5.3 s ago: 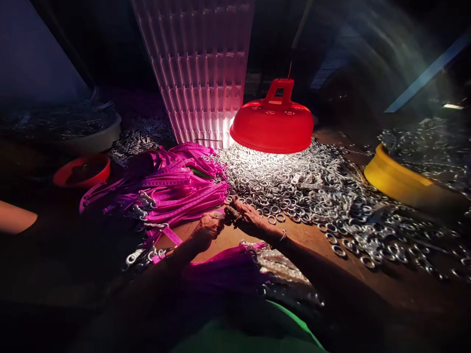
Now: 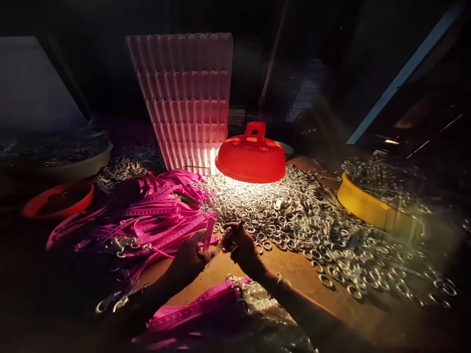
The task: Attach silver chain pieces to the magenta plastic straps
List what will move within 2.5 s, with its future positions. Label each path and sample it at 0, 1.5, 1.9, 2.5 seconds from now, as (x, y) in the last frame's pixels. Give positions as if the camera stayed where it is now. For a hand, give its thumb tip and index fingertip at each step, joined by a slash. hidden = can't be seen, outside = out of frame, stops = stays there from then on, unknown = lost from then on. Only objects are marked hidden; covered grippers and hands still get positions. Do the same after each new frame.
magenta strap with metal clasp: (208, 233) (160, 275) (165, 271) (165, 279)
silver chain piece: hidden (237, 213) (223, 248) (224, 246)
left hand: (216, 247)/(215, 237) (211, 248)/(217, 248) (219, 252)/(227, 249) unknown
right hand: (226, 238)/(226, 232) (234, 217)/(238, 222) unknown

